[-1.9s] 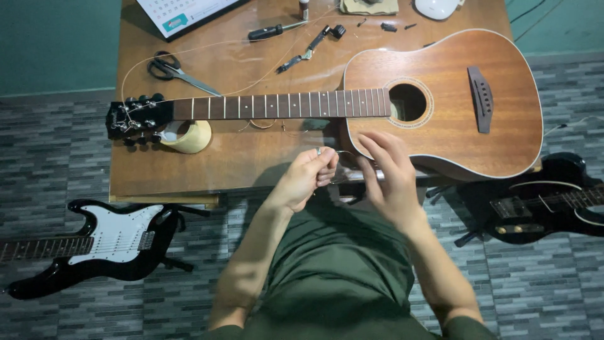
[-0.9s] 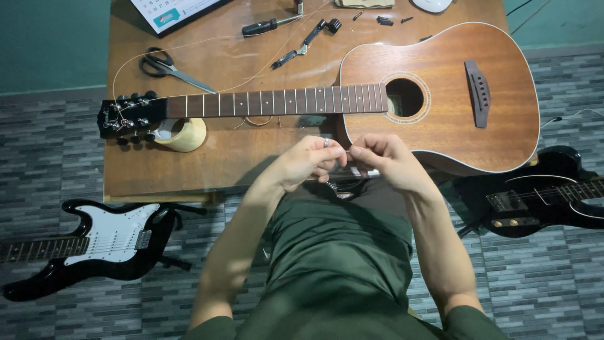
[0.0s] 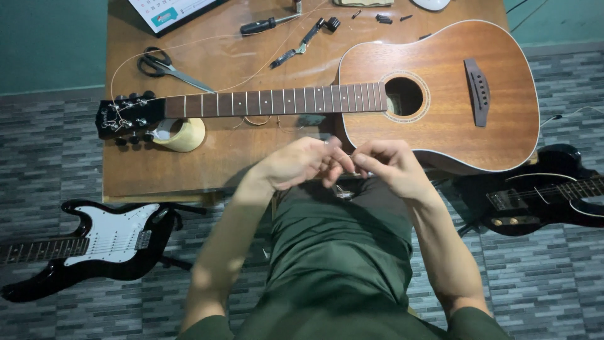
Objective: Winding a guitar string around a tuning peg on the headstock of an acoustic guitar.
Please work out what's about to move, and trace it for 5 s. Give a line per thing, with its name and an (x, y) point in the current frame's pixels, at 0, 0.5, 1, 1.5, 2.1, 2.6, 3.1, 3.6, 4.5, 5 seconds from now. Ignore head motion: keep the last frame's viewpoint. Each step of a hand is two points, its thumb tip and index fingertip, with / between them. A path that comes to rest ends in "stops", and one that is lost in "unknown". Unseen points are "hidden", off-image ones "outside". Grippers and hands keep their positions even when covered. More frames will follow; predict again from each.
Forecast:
coiled silver guitar string: (349, 174) (344, 175) (351, 181) (348, 183) (341, 179) (339, 183) (340, 182) (332, 178) (332, 185) (334, 184)
left hand: (333, 140)/(349, 168) (343, 159)/(338, 161) (323, 149)/(351, 175) (319, 158)/(335, 190) (322, 174)/(314, 134) (324, 176)/(318, 202) (309, 162)/(332, 174) (322, 172)/(324, 159) (328, 180)/(305, 194) (317, 172)/(332, 177)
right hand: (353, 161)/(351, 167) (352, 170)/(349, 174) (357, 164)/(351, 164) (356, 167)/(350, 169) (349, 167)/(342, 167) (347, 172)/(341, 173) (355, 168)/(350, 167) (350, 169)/(345, 169) (333, 176)/(328, 174) (346, 173)/(340, 169)

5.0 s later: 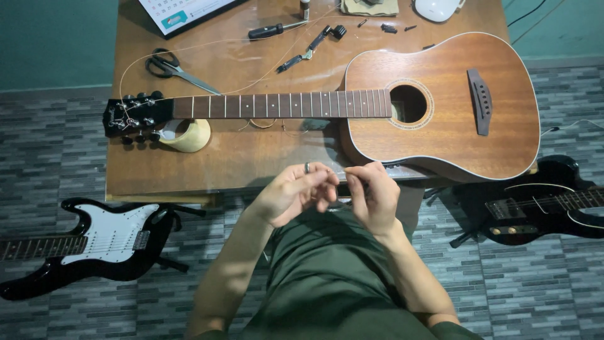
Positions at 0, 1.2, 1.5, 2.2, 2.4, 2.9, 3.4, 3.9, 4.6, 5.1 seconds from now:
coiled silver guitar string: (340, 186) (338, 183) (327, 172) (317, 170) (318, 181) (300, 184) (302, 152) (305, 147) stops
thin steel guitar string: hidden hidden hidden hidden hidden hidden hidden hidden (344, 38) outside
left hand: (323, 174)/(337, 179) (331, 175)/(332, 168) (318, 158)/(321, 158) (299, 167)/(311, 163) (303, 173)/(315, 172) (284, 174)/(293, 170) (290, 134)/(289, 125) (230, 135)/(235, 131) (311, 46)/(308, 46) (341, 32)/(343, 6)
right hand: (352, 175)/(346, 171) (349, 172)/(343, 170) (342, 174)/(337, 165) (330, 174)/(326, 170) (330, 170)/(325, 164) (313, 173)/(311, 175) (315, 161)/(323, 151) (338, 170)/(334, 161) (371, 38)/(377, 39) outside

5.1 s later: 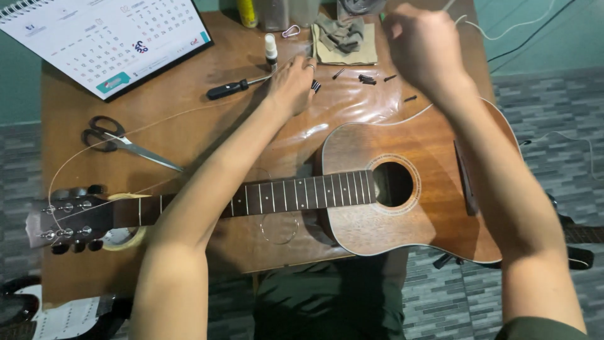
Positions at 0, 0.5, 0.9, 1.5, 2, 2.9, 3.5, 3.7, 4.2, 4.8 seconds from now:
thin steel guitar string: (351, 47) (467, 19) (435, 250) (367, 339) outside outside outside outside outside outside
left hand: (312, 90)/(312, 62) (367, 57)/(352, 44) unknown
right hand: (400, 34)/(390, 39) outside outside/(424, 316) outside outside outside outside outside outside outside

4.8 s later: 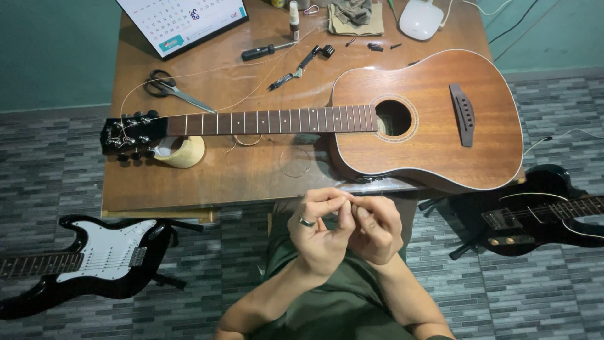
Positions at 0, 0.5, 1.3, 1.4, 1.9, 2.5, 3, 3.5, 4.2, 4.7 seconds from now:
thin steel guitar string: (351, 202) (353, 206) (361, 213) (360, 213) (369, 210) (374, 224) (373, 221) (372, 222) (363, 219) (366, 222)
left hand: (350, 197)/(346, 199) (340, 206)/(336, 209) (351, 213)/(344, 217) (352, 214)/(342, 218) (351, 229)/(345, 216) (362, 229)/(366, 226) (358, 224)/(366, 225) (360, 228)/(365, 231) (357, 226)/(354, 222) (363, 225)/(367, 212)
right hand: (351, 201)/(365, 208) (363, 208)/(372, 215) (357, 214)/(374, 222) (352, 223)/(375, 220) (377, 210)/(385, 214) (364, 232)/(389, 240) (372, 224)/(392, 237) (379, 228)/(392, 239) (369, 228)/(370, 220) (366, 231)/(372, 224)

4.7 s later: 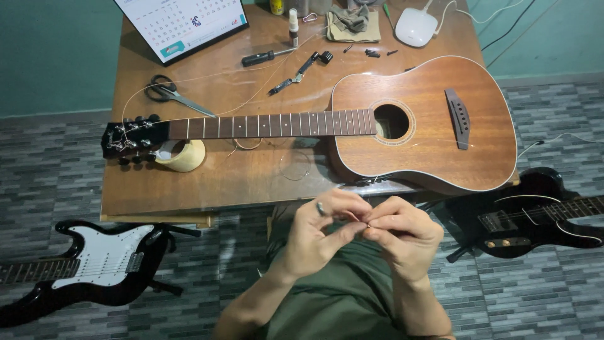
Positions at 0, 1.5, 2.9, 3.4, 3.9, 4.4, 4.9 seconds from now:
thin steel guitar string: (366, 223) (355, 228) (347, 222) (342, 223) (338, 227) (351, 220) (353, 215)
left hand: (364, 226)/(367, 213) (357, 234)/(340, 241) (336, 225)/(338, 218) (330, 221)/(324, 235) (327, 224)/(327, 230) (353, 226)/(353, 212) (343, 214)/(350, 213)
right hand: (365, 232)/(372, 225) (355, 231)/(372, 243) (359, 227)/(357, 221) (355, 229)/(348, 226) (353, 234)/(345, 237) (350, 222)/(349, 219) (358, 220)/(358, 211)

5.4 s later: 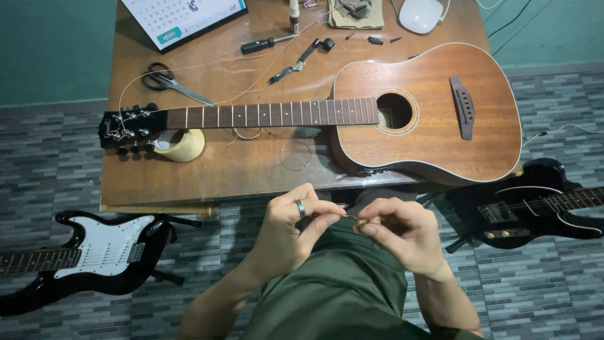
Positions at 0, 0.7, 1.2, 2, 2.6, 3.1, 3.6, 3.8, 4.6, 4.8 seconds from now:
thin steel guitar string: (351, 217) (359, 210) (359, 217) (364, 225) (363, 222) (363, 222) (358, 214) (360, 215) (353, 220) (355, 227)
left hand: (337, 212)/(341, 213) (350, 210)/(352, 207) (352, 219)/(354, 215) (359, 227)/(361, 228) (355, 227)/(354, 227) (352, 224)/(358, 226) (349, 211)/(354, 212) (355, 214)/(358, 213) (341, 217)/(344, 217) (346, 228)/(347, 227)
right hand: (362, 223)/(361, 217) (370, 215)/(367, 210) (366, 223)/(365, 219) (371, 220)/(361, 220) (372, 218)/(371, 219) (370, 216)/(367, 223) (367, 213)/(361, 214) (364, 217)/(362, 214) (354, 225)/(355, 226) (357, 233)/(358, 229)

